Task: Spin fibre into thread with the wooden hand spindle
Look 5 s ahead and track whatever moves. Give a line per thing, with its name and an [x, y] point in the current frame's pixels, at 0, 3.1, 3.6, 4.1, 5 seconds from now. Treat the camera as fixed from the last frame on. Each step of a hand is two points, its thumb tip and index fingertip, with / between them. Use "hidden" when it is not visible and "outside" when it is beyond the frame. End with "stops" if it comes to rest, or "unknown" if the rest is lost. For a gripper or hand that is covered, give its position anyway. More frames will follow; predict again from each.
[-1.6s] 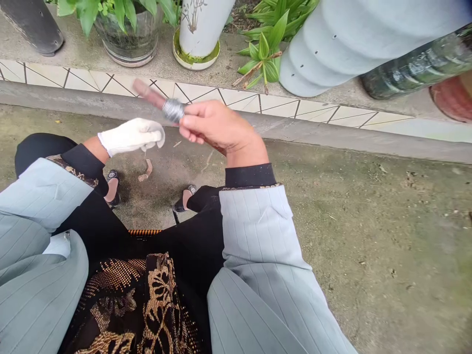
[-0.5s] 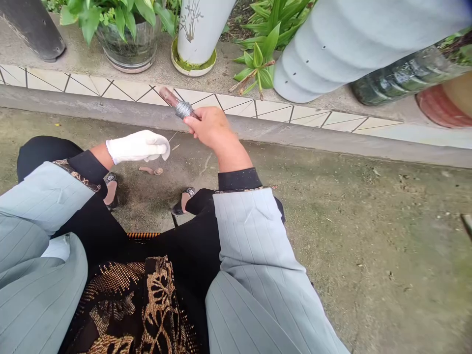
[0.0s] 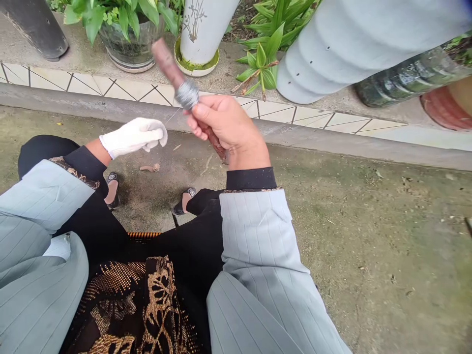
reddish-brown wooden spindle with grey thread coil: [195, 108] [169, 129] [178, 123] [184, 137] [206, 116]
left hand: [165, 138]/[163, 147] [154, 103]/[145, 124] [164, 113]/[157, 135] [159, 135]/[160, 140] [159, 144]/[156, 152]

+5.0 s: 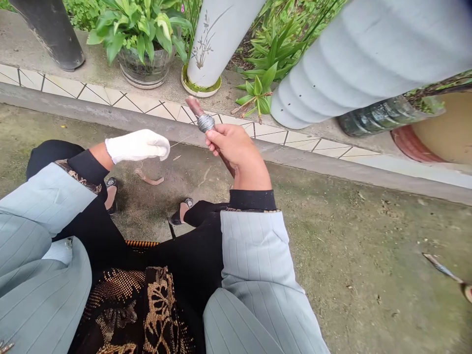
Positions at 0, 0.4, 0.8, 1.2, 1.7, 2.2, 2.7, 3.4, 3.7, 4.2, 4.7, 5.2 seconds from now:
reddish-brown wooden spindle with grey thread coil: [212, 134] [179, 179] [197, 144] [213, 130] [185, 174] [196, 147] [214, 131] [214, 127] [199, 149] [198, 138] [184, 145] [194, 134]
left hand: [167, 156]/[163, 162] [166, 156]/[161, 160] [171, 165]/[165, 171] [170, 149]/[165, 156] [167, 160]/[162, 164] [172, 167]/[167, 172] [171, 152]/[168, 159] [171, 148]/[168, 155] [172, 166]/[168, 172] [173, 163]/[168, 169] [164, 145]/[160, 152] [169, 153]/[164, 158]
right hand: [202, 132]/[205, 140] [178, 182]/[184, 183] [188, 148]/[190, 152] [197, 132]/[199, 144] [180, 178]/[184, 180] [185, 149]/[188, 153] [200, 122]/[204, 137] [199, 132]/[200, 143] [190, 154]/[194, 157] [188, 134]/[194, 143] [174, 154]/[180, 158] [184, 139]/[189, 143]

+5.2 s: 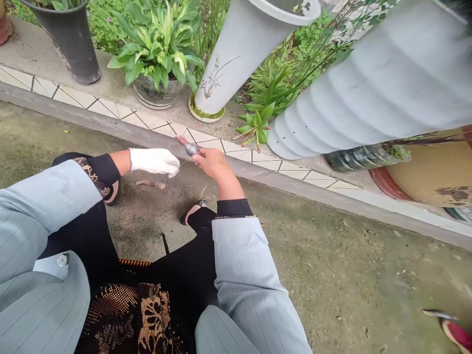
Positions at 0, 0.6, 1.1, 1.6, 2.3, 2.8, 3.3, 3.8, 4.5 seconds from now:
reddish-brown wooden spindle with grey thread coil: [199, 156] [219, 154] [212, 177] [197, 190] [199, 180] [215, 156] [214, 162] [201, 175] [200, 177]
left hand: [175, 173]/[169, 177] [180, 178]/[173, 184] [180, 167]/[174, 172] [178, 184]/[169, 185] [179, 183]/[172, 186] [184, 176]/[176, 181] [183, 169]/[176, 174] [179, 184]/[171, 186] [179, 181]/[172, 185]
right hand: [190, 160]/[194, 164] [215, 141]/[210, 149] [207, 179]/[203, 182] [191, 194]/[196, 197] [190, 182]/[193, 186] [207, 150]/[207, 159] [203, 167]/[202, 173] [191, 177]/[195, 181] [190, 178]/[193, 182]

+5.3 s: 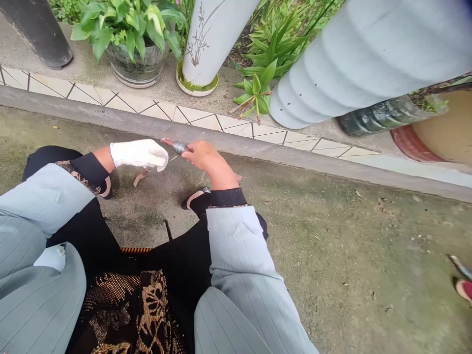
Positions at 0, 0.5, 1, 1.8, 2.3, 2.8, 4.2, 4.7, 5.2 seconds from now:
reddish-brown wooden spindle with grey thread coil: [192, 154] [203, 133] [183, 167] [190, 171] [195, 143] [187, 155] [169, 145] [158, 142] [135, 136]
pale bent wooden stick: [140, 177] [140, 177] [140, 177] [140, 177] [140, 177] [140, 177] [140, 177] [140, 177] [155, 144]
left hand: [166, 165]/[160, 171] [171, 151]/[165, 158] [169, 158]/[161, 162] [167, 162]/[163, 166] [171, 170]/[166, 175] [171, 157]/[167, 162] [164, 127]/[170, 139] [143, 105]/[156, 126] [123, 104]/[135, 118]
right hand: [183, 156]/[186, 160] [191, 128]/[194, 139] [179, 173]/[185, 175] [182, 176]/[187, 178] [184, 143]/[189, 149] [178, 162]/[183, 165] [163, 149]/[161, 136] unknown

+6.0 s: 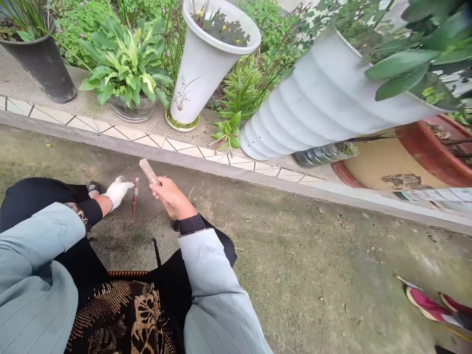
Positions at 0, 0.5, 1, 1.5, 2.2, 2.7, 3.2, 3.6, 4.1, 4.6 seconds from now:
reddish-brown wooden spindle with grey thread coil: [135, 198] [161, 210] stops
pale bent wooden stick: [158, 188] [152, 172] [159, 166] [160, 168] [168, 169] [181, 174] [164, 187] [171, 186] [168, 184] [148, 212]
left hand: [137, 182]/[132, 177] [138, 140]/[142, 147] [143, 135]/[152, 141] [156, 150]/[161, 155] [166, 166]/[172, 163] [159, 181]/[156, 182] [154, 178]/[153, 180] [149, 202]/[146, 205] [150, 199]/[147, 204] [143, 197]/[139, 200]
right hand: [149, 186]/[150, 187] [149, 177]/[148, 175] [156, 174]/[158, 172] [154, 177]/[158, 175] unknown

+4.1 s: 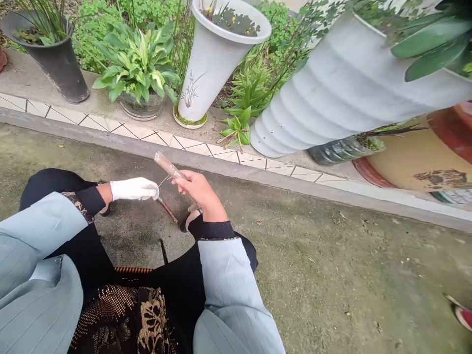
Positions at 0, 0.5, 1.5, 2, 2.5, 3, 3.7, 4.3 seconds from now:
pale bent wooden stick: [177, 177] [156, 206] [159, 205] [181, 180] [161, 203] [174, 201] [181, 182] [194, 175]
left hand: [159, 193]/[155, 199] [152, 191]/[148, 194] [152, 193]/[147, 196] [154, 204]/[152, 206] [155, 186]/[152, 190] [153, 200]/[147, 202] [153, 208]/[149, 213] [153, 192]/[148, 198]
right hand: [174, 183]/[169, 181] [158, 210]/[157, 211] [157, 210]/[159, 207] [179, 186]/[178, 178] [162, 211]/[155, 199] [169, 208]/[168, 204] [175, 186]/[178, 183] [185, 179]/[180, 174]

